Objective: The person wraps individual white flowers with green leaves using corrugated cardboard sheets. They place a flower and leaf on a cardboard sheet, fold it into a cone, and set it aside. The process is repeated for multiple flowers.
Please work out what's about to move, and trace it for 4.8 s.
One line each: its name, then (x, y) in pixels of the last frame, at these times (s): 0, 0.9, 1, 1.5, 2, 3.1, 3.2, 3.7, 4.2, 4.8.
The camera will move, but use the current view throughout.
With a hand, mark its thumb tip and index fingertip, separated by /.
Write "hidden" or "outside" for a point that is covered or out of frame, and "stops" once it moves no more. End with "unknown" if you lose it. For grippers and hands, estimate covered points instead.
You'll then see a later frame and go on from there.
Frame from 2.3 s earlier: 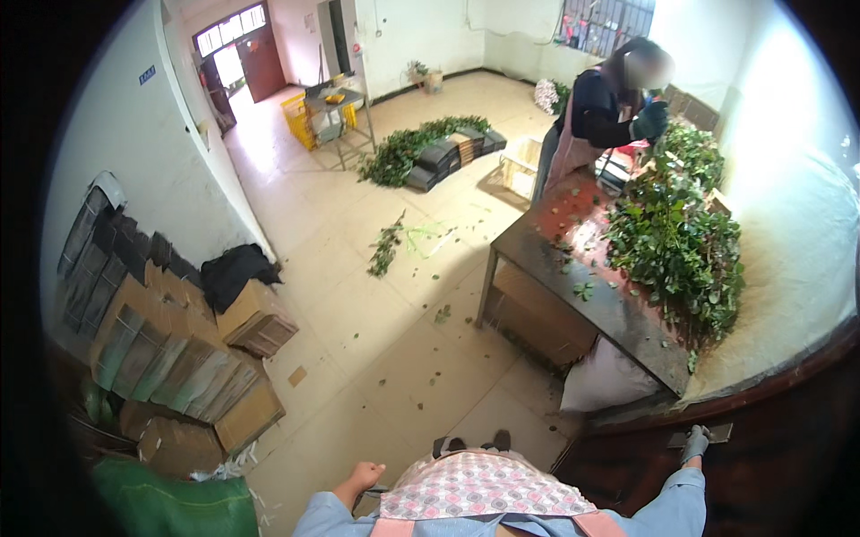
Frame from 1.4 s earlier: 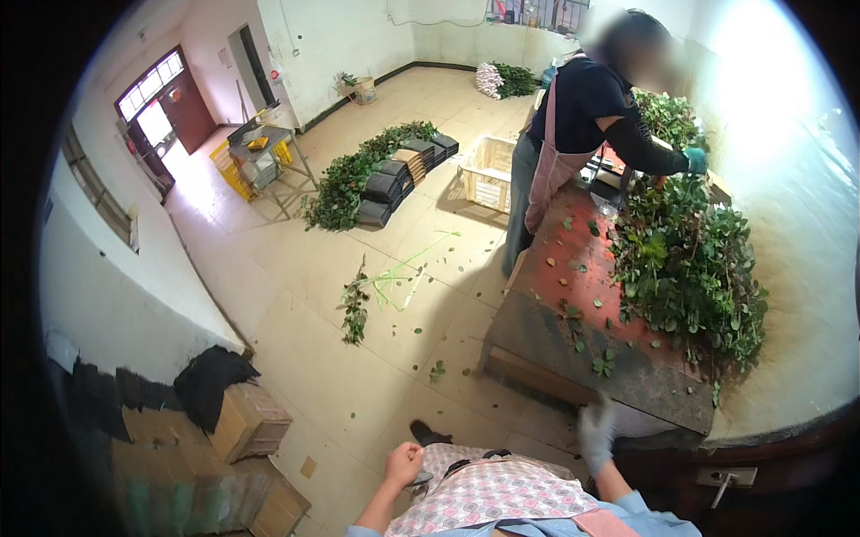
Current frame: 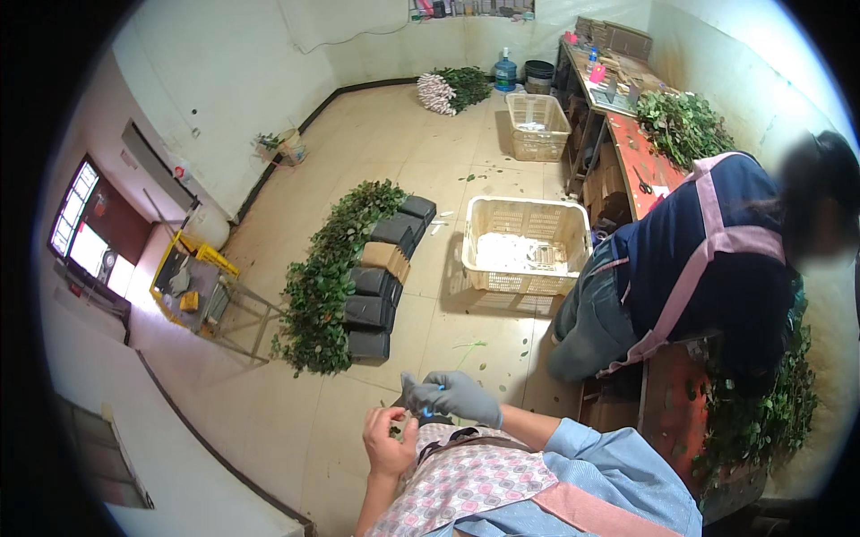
left hand: (416, 419)/(401, 417) (398, 199)/(396, 201) (402, 189)/(404, 188) (433, 141)/(426, 140) (460, 105)/(464, 98) (517, 72)/(531, 68) (527, 64)/(541, 60) (558, 43)/(575, 46) (566, 54)/(576, 61) (575, 58)/(582, 63)
right hand: (416, 392)/(423, 402) (392, 186)/(402, 198) (401, 173)/(406, 182) (440, 140)/(446, 147) (462, 113)/(463, 118) (524, 70)/(530, 68) (536, 65)/(544, 63) (554, 55)/(557, 56) (564, 59)/(568, 61) (548, 55)/(552, 56)

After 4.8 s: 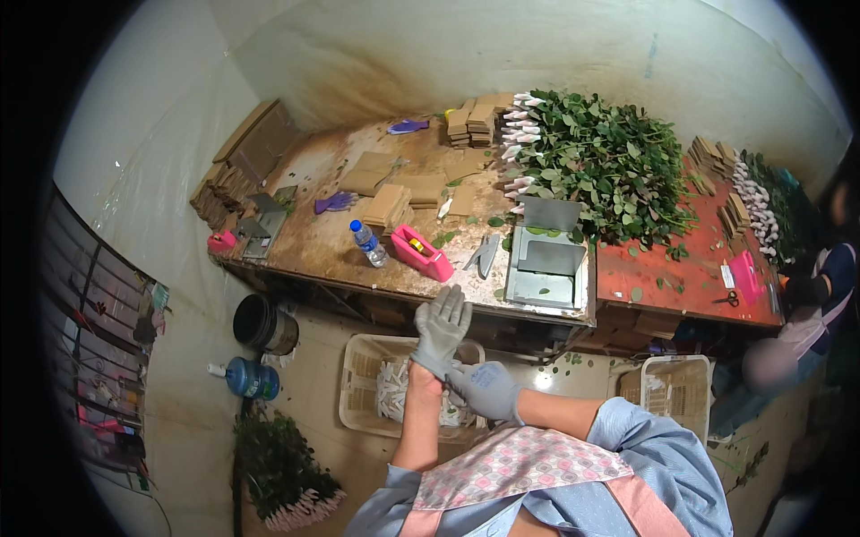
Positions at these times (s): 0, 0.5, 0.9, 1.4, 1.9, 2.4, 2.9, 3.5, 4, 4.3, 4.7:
clear water bottle with blue cap: (368, 243) (368, 243) (368, 243) (368, 243) (333, 253) (314, 252) (316, 234) stops
white rose with leafy stem: hidden hidden hidden hidden hidden hidden (542, 183) (569, 190) (564, 192) (540, 188) (558, 210)
left hand: (426, 302)/(449, 289) (404, 322)/(428, 302) (388, 310)/(435, 284) (370, 259)/(338, 261) (343, 246)/(331, 252) (323, 248)/(309, 243) (447, 201)/(445, 199) (598, 193)/(596, 188) (576, 196)/(568, 191) (536, 190)/(534, 182) (559, 207)/(564, 206)
right hand: (453, 395)/(452, 381) (430, 428)/(431, 415) (467, 392)/(457, 381) (595, 256)/(595, 246) (606, 237)/(609, 226) (587, 248)/(588, 242) (575, 157)/(572, 160) (561, 180)/(563, 184) (550, 149)/(548, 153) (571, 131)/(565, 129) (627, 126)/(612, 120)

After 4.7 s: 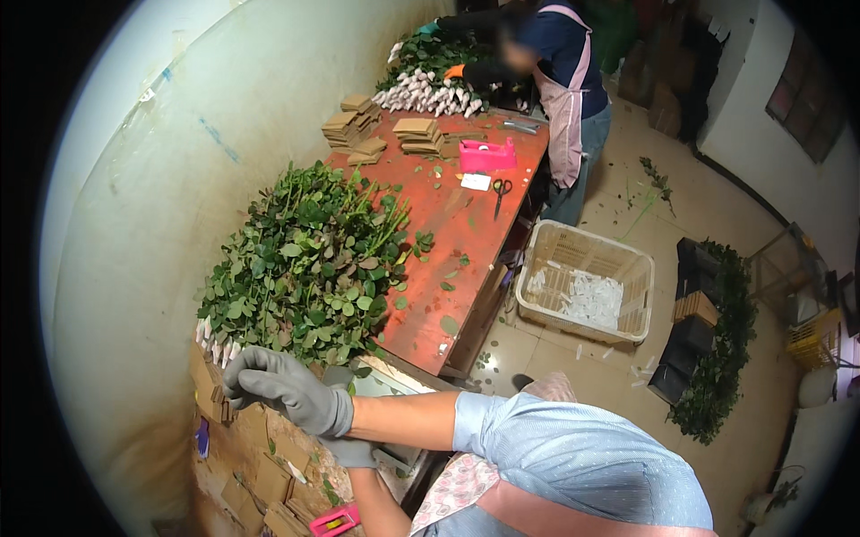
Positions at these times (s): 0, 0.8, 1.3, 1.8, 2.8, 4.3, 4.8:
large corrugated cardboard sheet: hidden hidden hidden hidden hidden (522, 388) (513, 498)
white rose with leafy stem: (329, 417) (403, 409) (422, 452) hidden hidden hidden hidden
left hand: (326, 410)/(326, 396) (386, 417)/(402, 394) (433, 477)/(437, 455) (441, 509)/(449, 505) outside (494, 432)/(508, 417) outside/(557, 525)
right hand: (243, 376)/(232, 383) (468, 466)/(444, 441) (488, 522)/(478, 513) outside (557, 531)/(540, 536) (593, 434)/(586, 433) (577, 487)/(557, 481)

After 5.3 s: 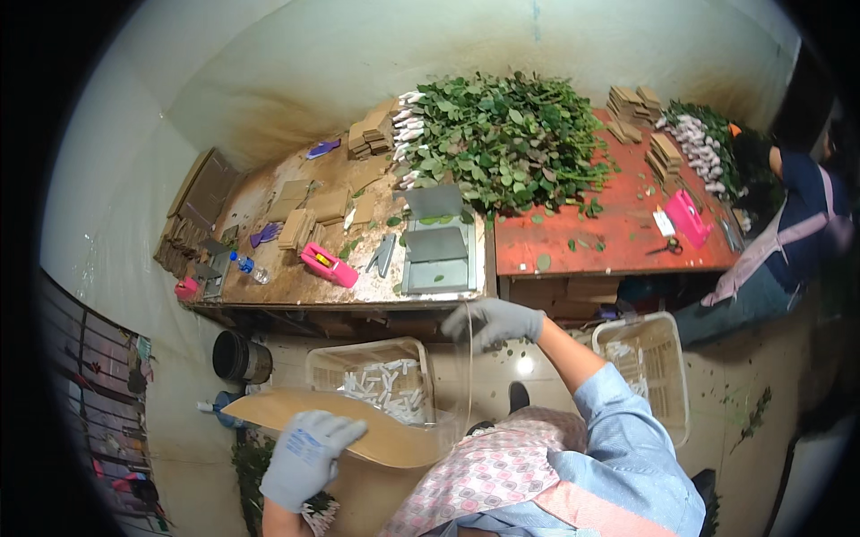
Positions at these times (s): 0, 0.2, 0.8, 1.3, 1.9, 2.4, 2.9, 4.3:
large corrugated cardboard sheet: (343, 427) (441, 324) (494, 162) (443, 228) (439, 232) (438, 275) (437, 251) (434, 244)
left hand: (335, 451)/(361, 427) (321, 398)/(327, 369) (482, 293)/(483, 283) (407, 245)/(418, 231) (402, 270)/(411, 259) (409, 291)/(411, 285) (378, 247)/(384, 242) (433, 255)/(431, 247)
right hand: (471, 355)/(447, 330) (519, 290)/(513, 274) (555, 82)/(551, 70) (453, 177)/(454, 171) (412, 233)/(405, 224) (428, 271)/(418, 256) stops

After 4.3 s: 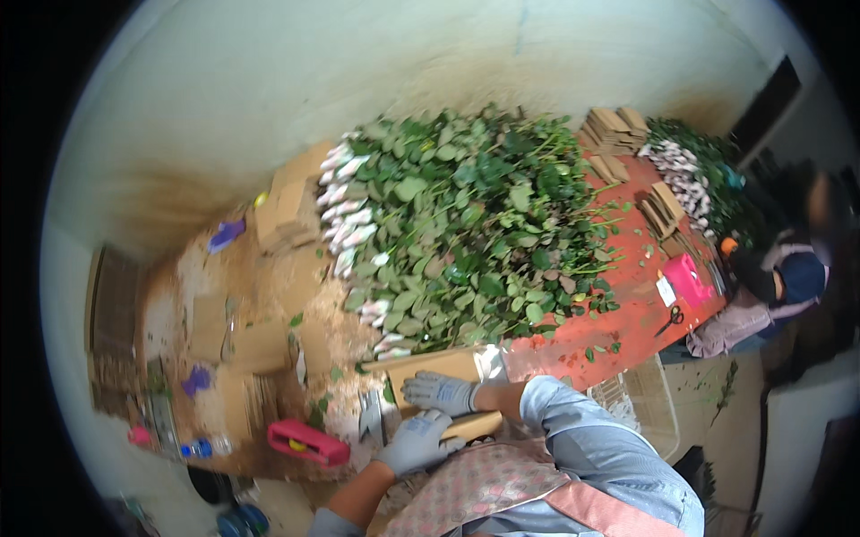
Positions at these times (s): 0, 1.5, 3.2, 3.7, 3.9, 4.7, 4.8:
large corrugated cardboard sheet: (437, 396) (439, 384) (419, 352) (440, 378) (438, 381) (445, 373) (444, 373)
left hand: (459, 438)/(446, 419) outside (354, 447)/(361, 418) (335, 493)/(340, 464) (325, 522)/(334, 496) (449, 437)/(444, 431) (451, 439)/(442, 432)
right hand: (426, 411)/(408, 398) (429, 411)/(410, 395) (405, 392)/(389, 376) (426, 408)/(408, 394) stops

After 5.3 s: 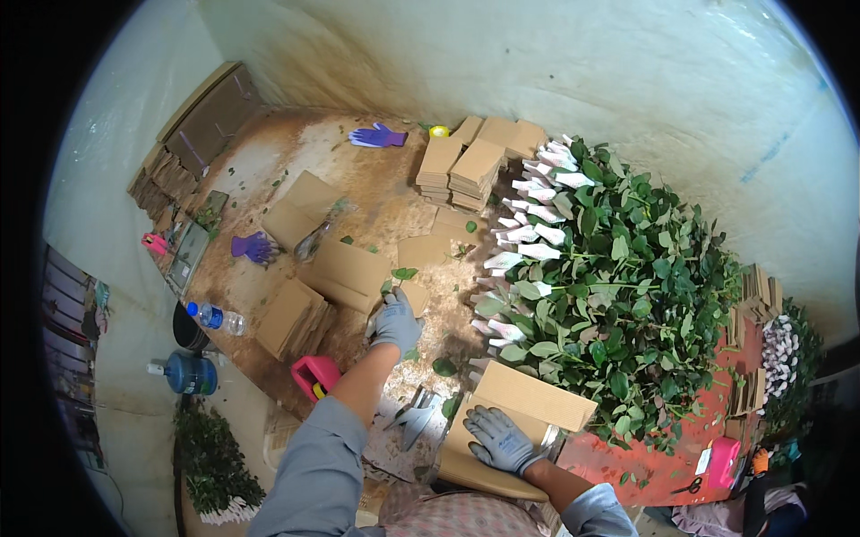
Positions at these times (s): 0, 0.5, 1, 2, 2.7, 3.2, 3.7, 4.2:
small cardboard piece: hidden (400, 293) (382, 347) (401, 337) (471, 426) (487, 426) (477, 421) (479, 423)
left hand: (422, 319)/(398, 292) (413, 312)/(398, 291) (389, 327)/(373, 298) (385, 325)/(380, 311) (464, 431)/(468, 422) (429, 439)/(456, 430) (426, 448)/(452, 429) (428, 438)/(454, 429)
right hand: (474, 445)/(470, 421) (473, 442)/(467, 417) (471, 441)/(467, 415) (473, 444)/(470, 418) (482, 438)/(480, 409) (490, 425)/(493, 432) (491, 443)/(489, 430) (488, 427)/(489, 421)

